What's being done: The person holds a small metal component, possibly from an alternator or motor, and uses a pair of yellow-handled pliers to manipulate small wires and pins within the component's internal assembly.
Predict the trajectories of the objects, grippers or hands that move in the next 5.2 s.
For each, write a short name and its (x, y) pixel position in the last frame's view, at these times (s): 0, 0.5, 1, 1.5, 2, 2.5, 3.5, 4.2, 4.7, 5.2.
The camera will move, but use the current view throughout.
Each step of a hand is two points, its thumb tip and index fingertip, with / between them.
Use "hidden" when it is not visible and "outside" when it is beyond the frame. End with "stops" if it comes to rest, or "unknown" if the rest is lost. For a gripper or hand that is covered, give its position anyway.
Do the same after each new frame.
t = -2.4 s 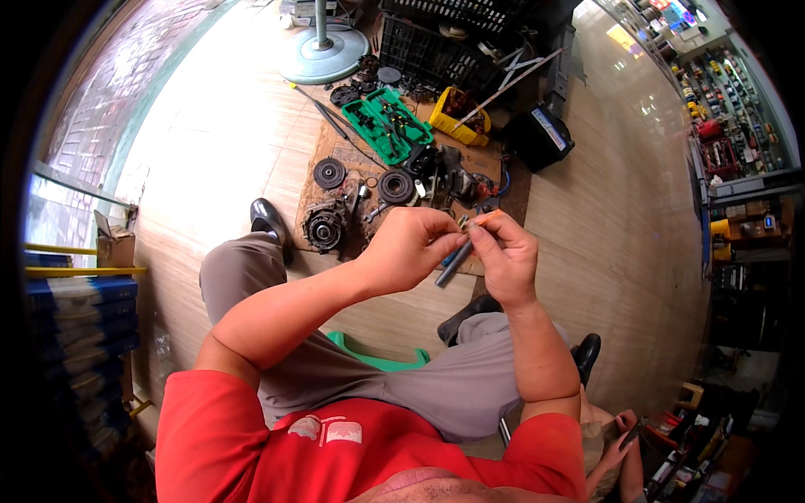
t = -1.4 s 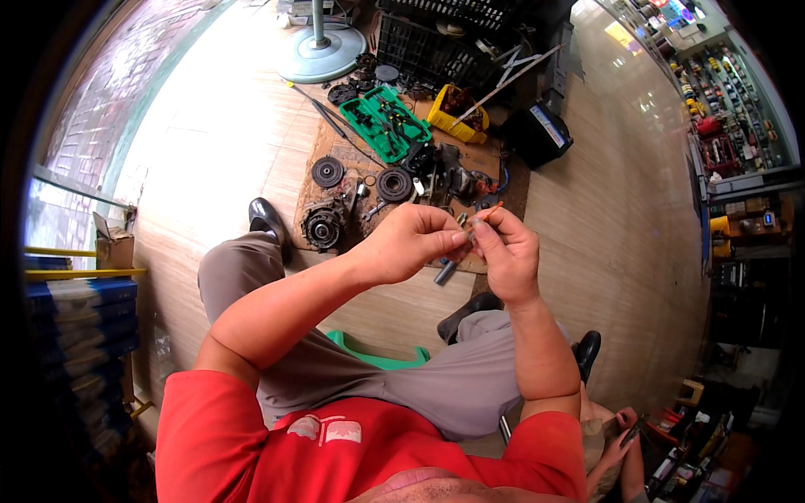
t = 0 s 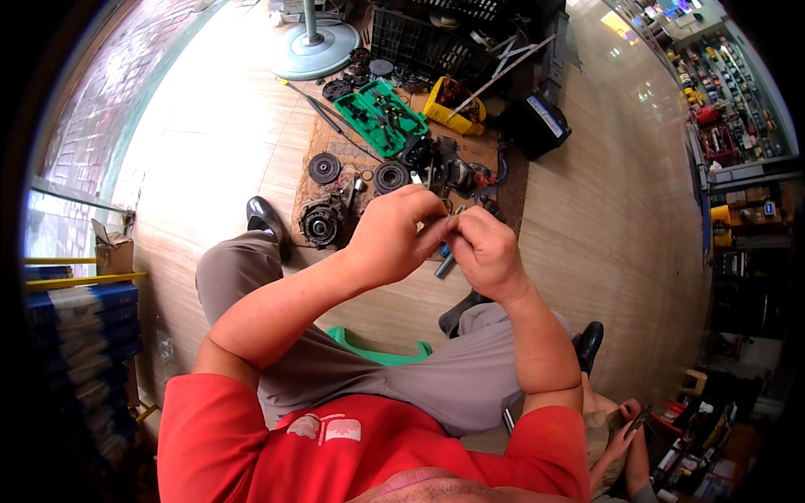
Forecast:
left hand: (444, 224)/(437, 216) (443, 216)/(438, 217) (451, 220)/(454, 218) (449, 221)/(440, 222) (441, 216)/(433, 213) (454, 225)/(455, 229) (441, 211)/(439, 215) (449, 217)/(445, 223) (453, 218)/(463, 223) (444, 216)/(441, 215)
right hand: (451, 235)/(451, 227) (450, 235)/(448, 225) (441, 239)/(439, 230) (438, 244)/(437, 234) (435, 245)/(434, 236) (441, 249)/(434, 244) (442, 244)/(437, 240) (440, 248)/(432, 245) (443, 253)/(435, 253) (438, 242)/(434, 233)

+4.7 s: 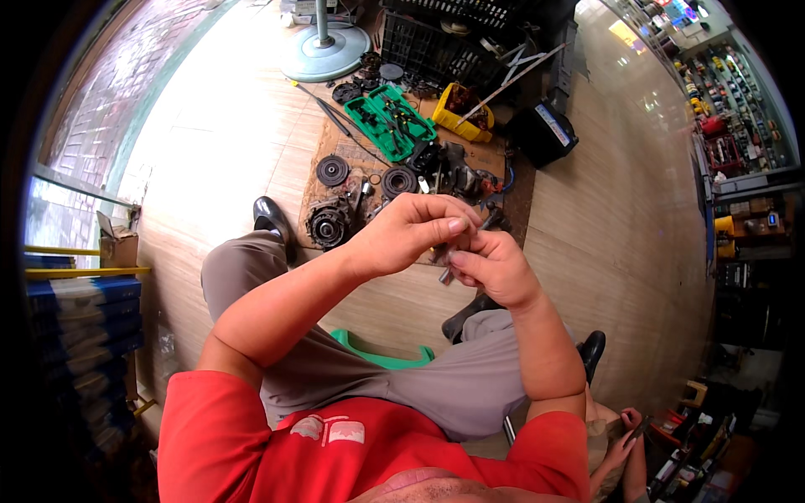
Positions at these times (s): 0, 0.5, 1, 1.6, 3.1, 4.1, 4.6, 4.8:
small metal component with copper wire: (473, 231) (467, 219) (471, 228) (467, 227) (456, 238) (458, 241) (459, 233) (466, 240)
left hand: (462, 223)/(472, 229) (453, 221)/(451, 220) (460, 225)/(466, 230) (461, 220)/(468, 224) (462, 223)/(462, 230) (466, 225)/(464, 236) (459, 216)/(458, 224) (467, 230)/(471, 231)
right hand: (451, 258)/(443, 257) (447, 247)/(443, 239) (450, 258)/(440, 254) (448, 255)/(442, 253) (456, 251)/(447, 253) (462, 250)/(457, 254) (456, 249)/(450, 250) (462, 249)/(457, 251)

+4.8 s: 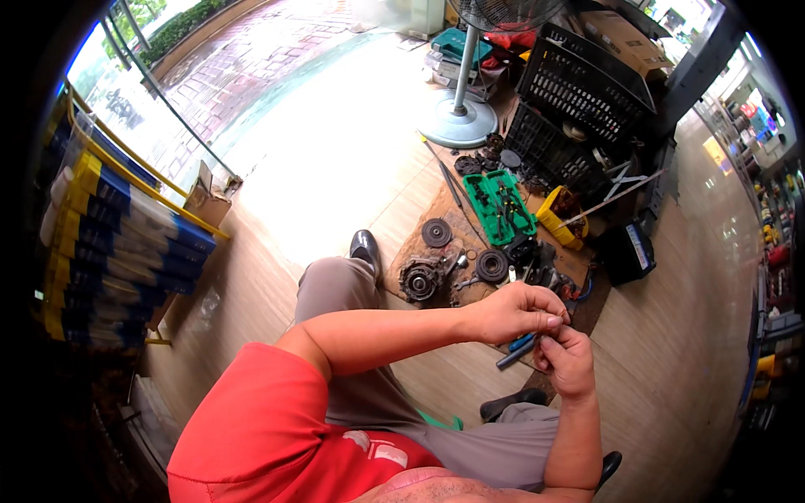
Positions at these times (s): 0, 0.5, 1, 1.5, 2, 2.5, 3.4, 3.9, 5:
small metal component with copper wire: (550, 332) (552, 329) (555, 331) (552, 328) (554, 329) (551, 327) (554, 328) (553, 329) (545, 315)
left hand: (555, 323)/(557, 325) (554, 321)/(545, 324) (556, 324)/(552, 326) (554, 320)/(545, 323) (553, 322)/(550, 323) (554, 321)/(542, 323) (552, 323)/(542, 323) (551, 324)/(542, 322) (542, 293)/(535, 300)
right hand: (543, 339)/(538, 339) (539, 337)/(533, 327) (542, 336)/(536, 332) (540, 334)/(536, 326) (541, 335)/(535, 330) (539, 333)/(535, 327) (540, 331)/(540, 326) (541, 330)/(541, 328) (549, 324)/(547, 322)

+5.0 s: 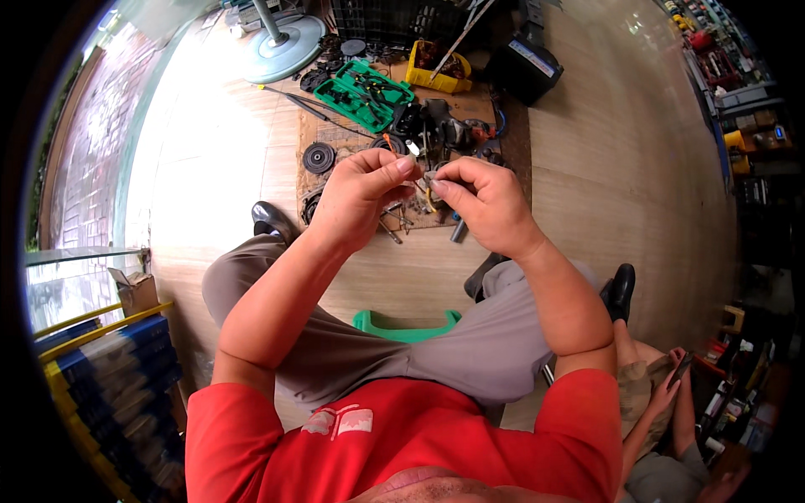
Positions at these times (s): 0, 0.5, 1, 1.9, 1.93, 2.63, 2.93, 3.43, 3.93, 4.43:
left hand: (405, 158)/(406, 169) (389, 148)/(389, 162) (390, 155)/(390, 163) (412, 170)/(414, 172) (411, 170)/(414, 172) (412, 169)/(419, 169) (415, 171)/(420, 173) (408, 165)/(416, 177) (402, 159)/(405, 172) (405, 162)/(408, 177)
right hand: (438, 186)/(436, 184) (466, 158)/(451, 160) (426, 191)/(419, 172) (434, 188)/(436, 179) (434, 187)/(436, 179) (438, 185)/(441, 176) (438, 185)/(441, 176) (433, 191)/(437, 177) (431, 192)/(436, 170) (430, 191)/(433, 177)

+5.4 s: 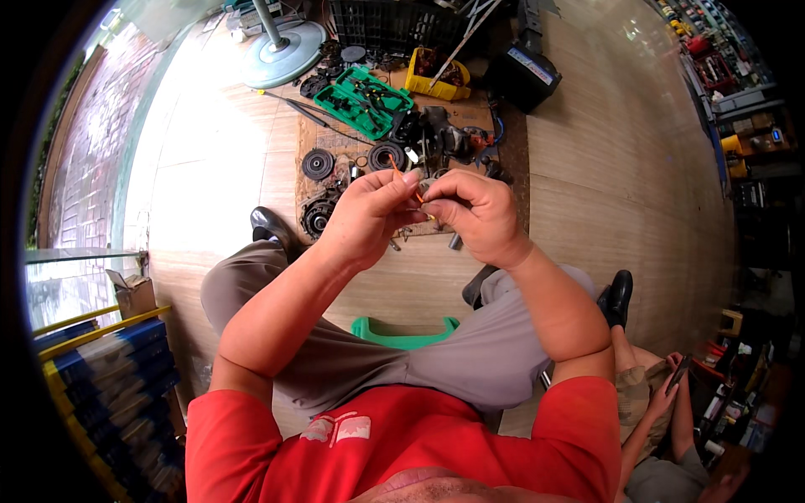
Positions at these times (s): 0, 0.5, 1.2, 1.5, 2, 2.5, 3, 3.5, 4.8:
small metal component with copper wire: (421, 200) (424, 195) (425, 188) stops
left hand: (409, 173)/(414, 188) (405, 169)/(409, 186) (418, 180)/(415, 196) (419, 180)/(423, 184) (420, 187)/(419, 192) (426, 191)/(421, 199) (424, 189)/(421, 196) stops

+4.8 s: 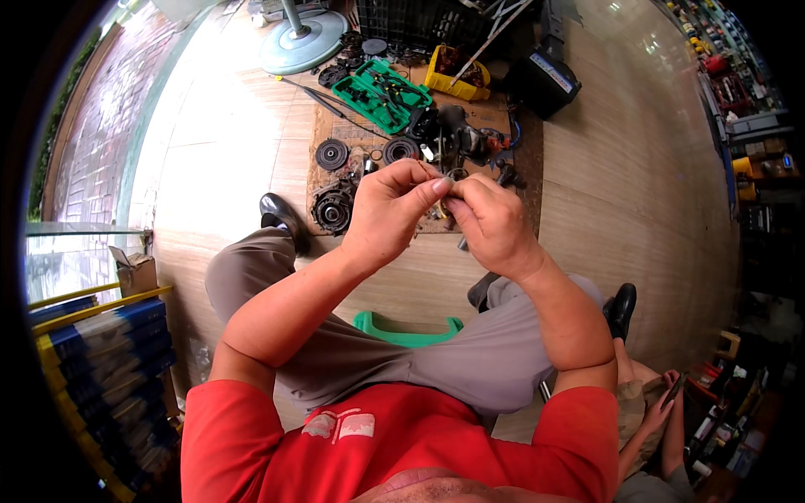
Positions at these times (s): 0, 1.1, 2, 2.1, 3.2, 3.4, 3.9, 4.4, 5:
left hand: (441, 183)/(441, 187) (422, 162)/(417, 175) (434, 169)/(440, 172) (434, 170)/(440, 173) (422, 158)/(427, 172) (423, 157)/(428, 173) (430, 166)/(434, 181) (438, 170)/(437, 186) (415, 160)/(418, 165)
right hand: (451, 205)/(453, 194) (446, 206)/(455, 192) (455, 197)/(461, 195) (454, 197)/(462, 195) (449, 201)/(456, 178) (450, 201)/(458, 178) (451, 200)/(459, 188) (451, 197)/(459, 189) (453, 193)/(461, 183)

